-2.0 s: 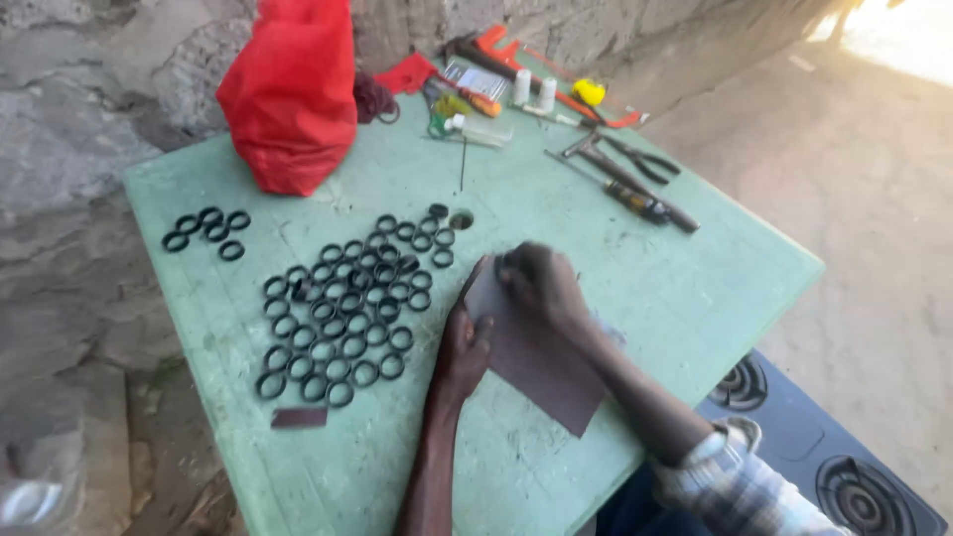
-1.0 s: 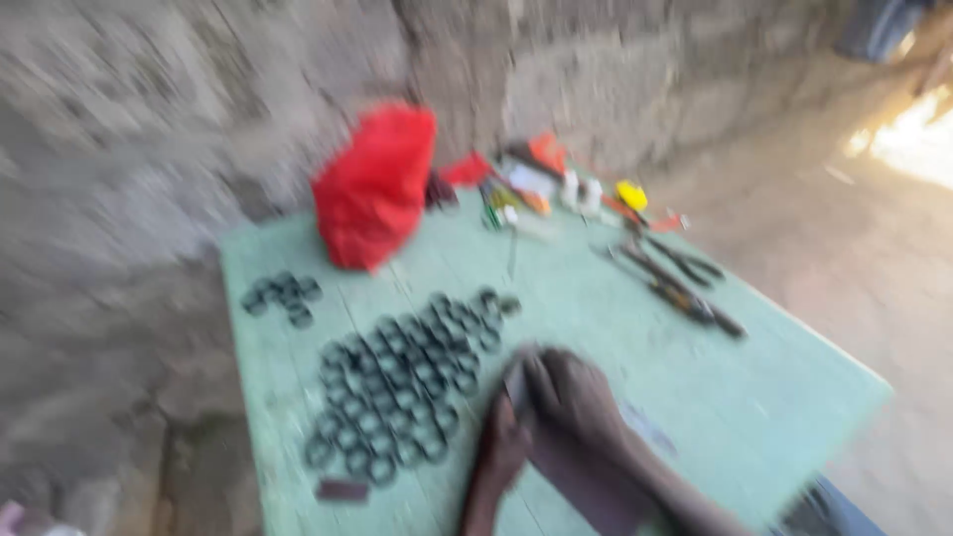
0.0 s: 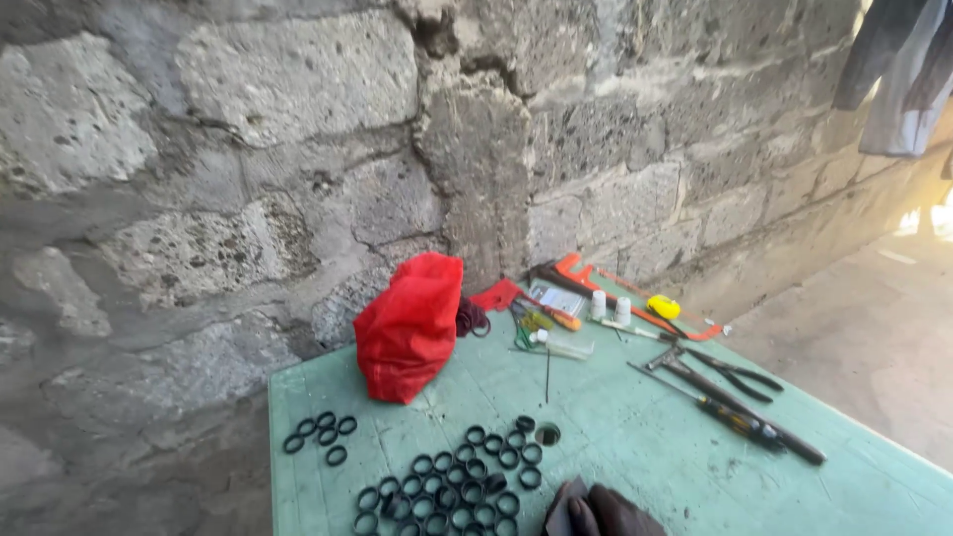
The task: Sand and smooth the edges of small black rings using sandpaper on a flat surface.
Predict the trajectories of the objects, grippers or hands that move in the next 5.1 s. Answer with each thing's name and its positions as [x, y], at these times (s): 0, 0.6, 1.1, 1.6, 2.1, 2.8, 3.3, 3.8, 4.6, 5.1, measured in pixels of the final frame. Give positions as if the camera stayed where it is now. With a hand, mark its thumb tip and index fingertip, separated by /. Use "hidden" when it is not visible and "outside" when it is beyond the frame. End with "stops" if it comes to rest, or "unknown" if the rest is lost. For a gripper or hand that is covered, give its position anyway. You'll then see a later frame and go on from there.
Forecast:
dark brown sandpaper sheet: [563, 511] outside outside outside outside outside outside outside outside outside
small black ring: hidden [569, 459] [570, 464] [567, 467] [551, 478] [600, 465] [595, 476] [620, 490] [580, 457] [592, 523]
left hand: [620, 531]/[610, 490] [574, 507]/[561, 443] [572, 518]/[552, 443] [573, 519]/[554, 444] [553, 481]/[548, 455] [511, 517]/[508, 506] outside/[543, 518] outside outside outside
right hand: [572, 498]/[588, 504] [570, 467]/[584, 454] [576, 478]/[581, 461] [572, 480]/[581, 469] [577, 487]/[561, 432] [595, 460]/[593, 466] [592, 476]/[585, 453] [627, 500]/[621, 450] [584, 462]/[580, 456] outside/[591, 520]

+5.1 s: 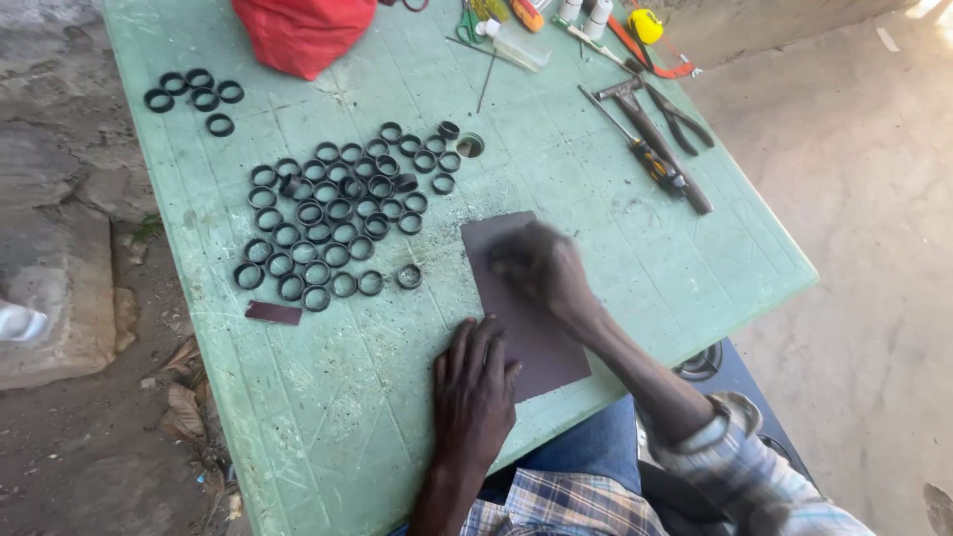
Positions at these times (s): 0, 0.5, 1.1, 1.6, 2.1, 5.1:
small black ring: [500, 261] [490, 261] [503, 255] [511, 269] [510, 270] [523, 270]
left hand: [517, 367]/[501, 335] [515, 371]/[499, 336] [514, 373]/[505, 354] [439, 356]/[422, 314] [343, 372]/[308, 322] unknown
right hand: [501, 273]/[500, 258] [496, 263]/[493, 247] [500, 257]/[509, 240] [503, 263]/[509, 248] [504, 260]/[502, 248] [516, 274]/[522, 262]

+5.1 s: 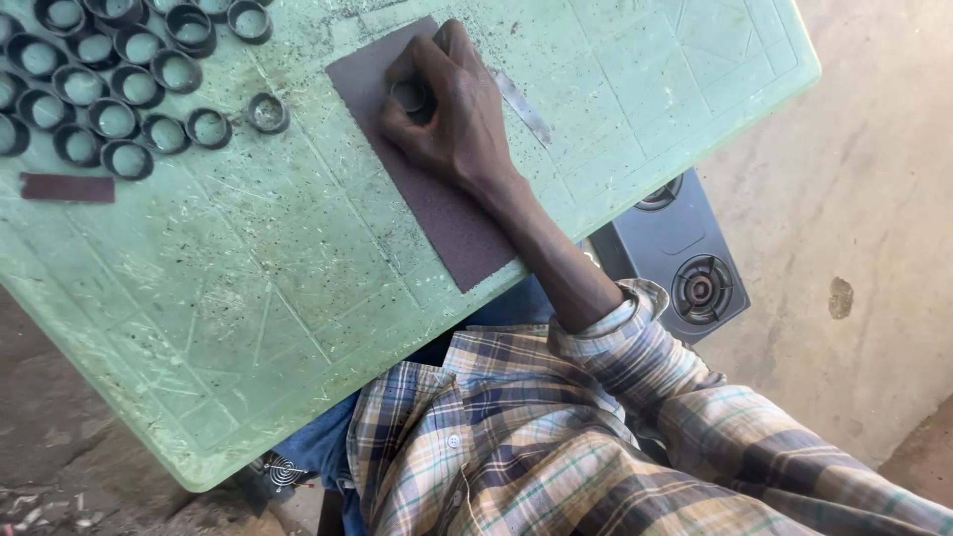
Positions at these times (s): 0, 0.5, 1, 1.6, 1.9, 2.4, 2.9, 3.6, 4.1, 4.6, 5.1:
dark brown sandpaper sheet: [435, 176] [435, 176] [435, 176] [397, 162] [397, 163] [403, 181] [404, 194] [394, 180] [391, 177] [399, 186] [391, 178]
small black ring: [411, 98] [400, 104] [386, 83] [348, 96] [349, 77] [354, 73] [354, 95] [373, 52] [362, 52] [359, 78] [367, 50]
right hand: [401, 105]/[409, 83] [391, 99]/[400, 81] [376, 85]/[385, 64] [345, 110]/[335, 72] [355, 72]/[342, 36] [368, 76]/[361, 36] [373, 85]/[361, 51] [376, 90]/[373, 68] [383, 88]/[369, 60] [372, 81]/[374, 62] [373, 92]/[358, 78]

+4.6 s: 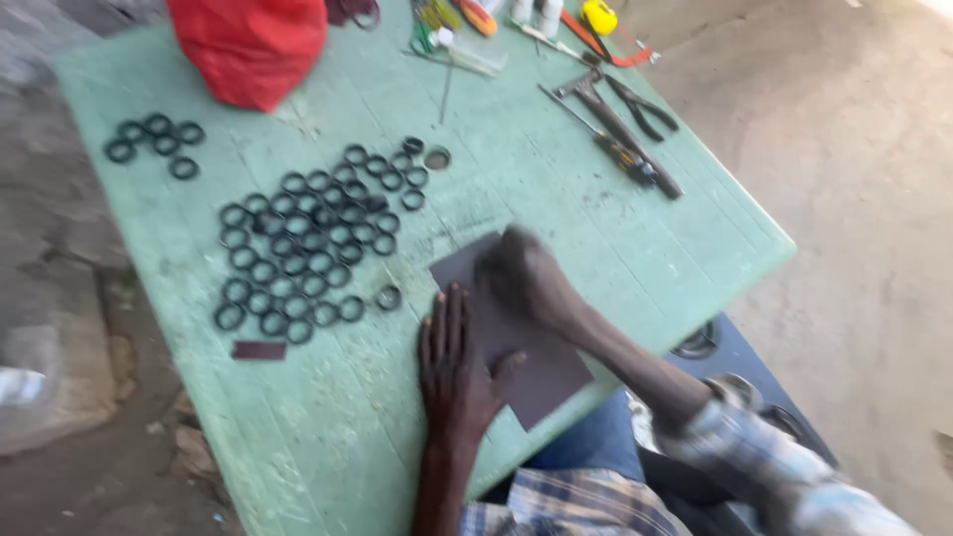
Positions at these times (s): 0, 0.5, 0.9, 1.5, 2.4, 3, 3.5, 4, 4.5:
dark brown sandpaper sheet: [512, 331] [507, 325] [512, 331] [504, 316] [504, 307] [511, 306] [508, 303] [503, 298] [514, 300]
small black ring: [487, 268] [491, 252] [489, 283] [499, 239] [486, 232] [481, 256] [484, 234] [485, 236] [481, 258]
left hand: [523, 348]/[459, 291] [523, 346]/[458, 292] [522, 346]/[460, 290] [519, 339]/[457, 284] [520, 327]/[452, 274] [521, 325]/[455, 270] stops
right hand: [495, 269]/[496, 258] [495, 274]/[486, 268] [498, 276]/[487, 264] [495, 266]/[480, 258] [489, 250]/[478, 237] [498, 250]/[476, 236] [481, 250]/[475, 232] [476, 249]/[492, 228] [484, 247]/[476, 236]

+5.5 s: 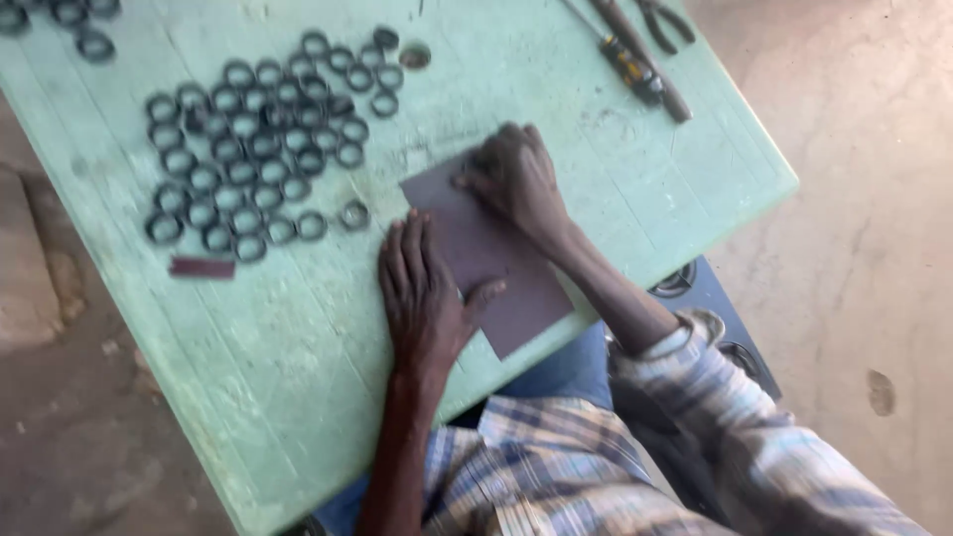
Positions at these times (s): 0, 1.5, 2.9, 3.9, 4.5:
small black ring: [474, 170] [474, 186] [467, 209] [480, 179] [468, 211]
right hand: [461, 190]/[480, 171] [472, 196]/[468, 171] [470, 213]/[461, 194] [469, 204]/[471, 186] [467, 215]/[473, 196]

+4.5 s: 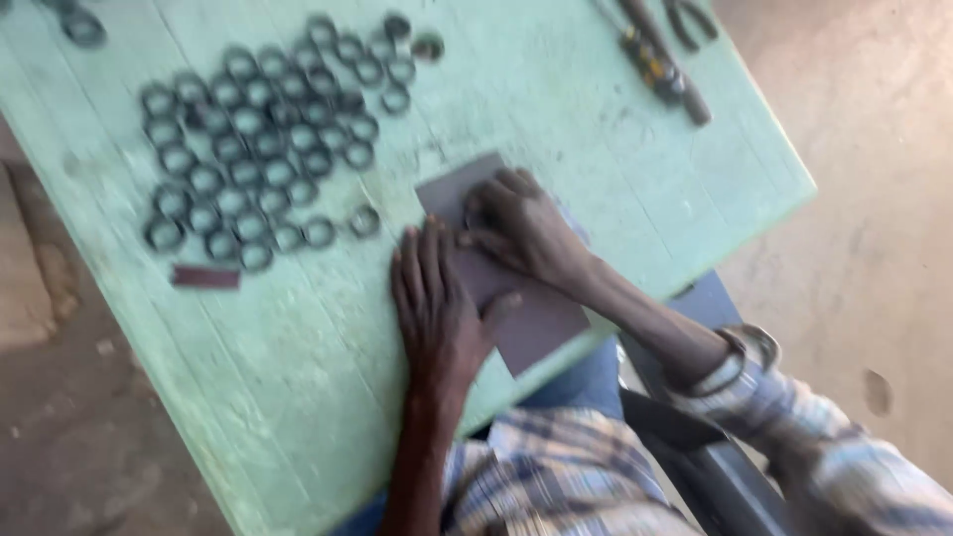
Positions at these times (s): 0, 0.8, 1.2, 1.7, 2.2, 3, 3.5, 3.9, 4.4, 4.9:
small black ring: [475, 217] [486, 190] [481, 200] [485, 185] [477, 183] [473, 202] [478, 231] [485, 210] [481, 238] [480, 165]
left hand: [517, 294]/[435, 224] [521, 294]/[431, 224] [517, 289]/[431, 218] [516, 297]/[431, 227] [503, 308]/[430, 224] [507, 302]/[432, 222] [505, 297]/[437, 222] [505, 297]/[437, 226] [503, 299]/[433, 229] [498, 295]/[429, 226]
right hand: [474, 221]/[481, 201] [470, 212]/[490, 190] [462, 197]/[486, 175] [474, 209]/[482, 187] [481, 185]/[475, 174] [472, 209]/[479, 201] [481, 233]/[475, 214] [495, 219]/[481, 202] [485, 243]/[480, 232] [488, 191]/[489, 182]

